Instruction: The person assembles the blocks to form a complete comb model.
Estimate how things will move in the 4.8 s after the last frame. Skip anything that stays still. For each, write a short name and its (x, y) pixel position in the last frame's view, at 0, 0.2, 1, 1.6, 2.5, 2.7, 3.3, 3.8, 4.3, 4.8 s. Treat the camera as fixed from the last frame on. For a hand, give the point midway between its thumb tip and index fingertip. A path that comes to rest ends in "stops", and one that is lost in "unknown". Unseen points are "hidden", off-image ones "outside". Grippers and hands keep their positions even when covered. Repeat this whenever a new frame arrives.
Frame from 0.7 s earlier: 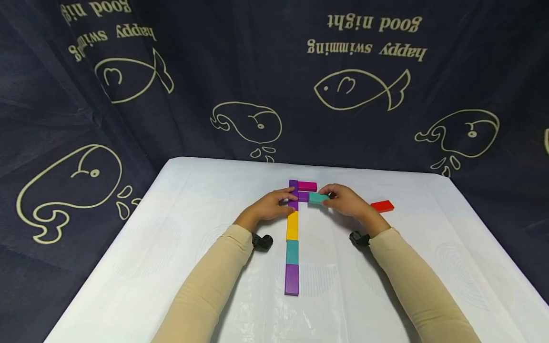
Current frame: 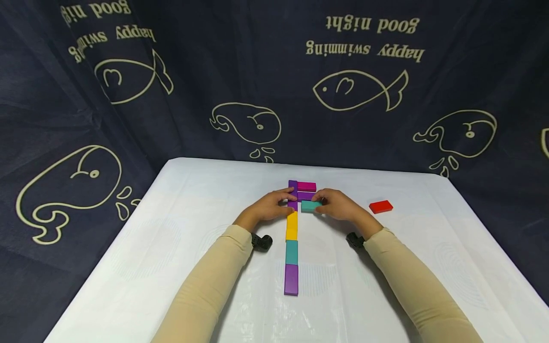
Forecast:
right hand: (315, 207) (314, 208) (311, 210) (316, 204) (366, 199) (377, 199) (384, 206) (384, 210) (383, 209) (374, 208)

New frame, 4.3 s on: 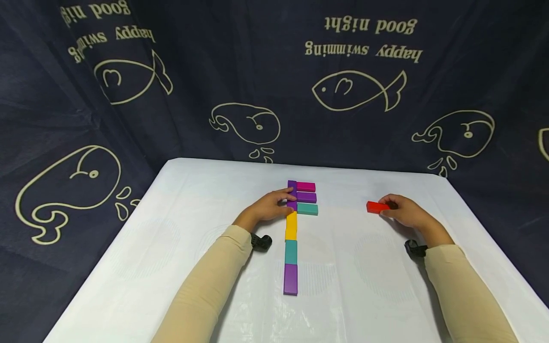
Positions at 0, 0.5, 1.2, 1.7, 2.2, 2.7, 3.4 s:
red rectangular block: (378, 207) (370, 205) (349, 209) (335, 216) (323, 218) (313, 221) (308, 221)
right hand: (382, 209) (373, 208) (353, 212) (338, 219) (326, 220) (316, 223) (312, 223)

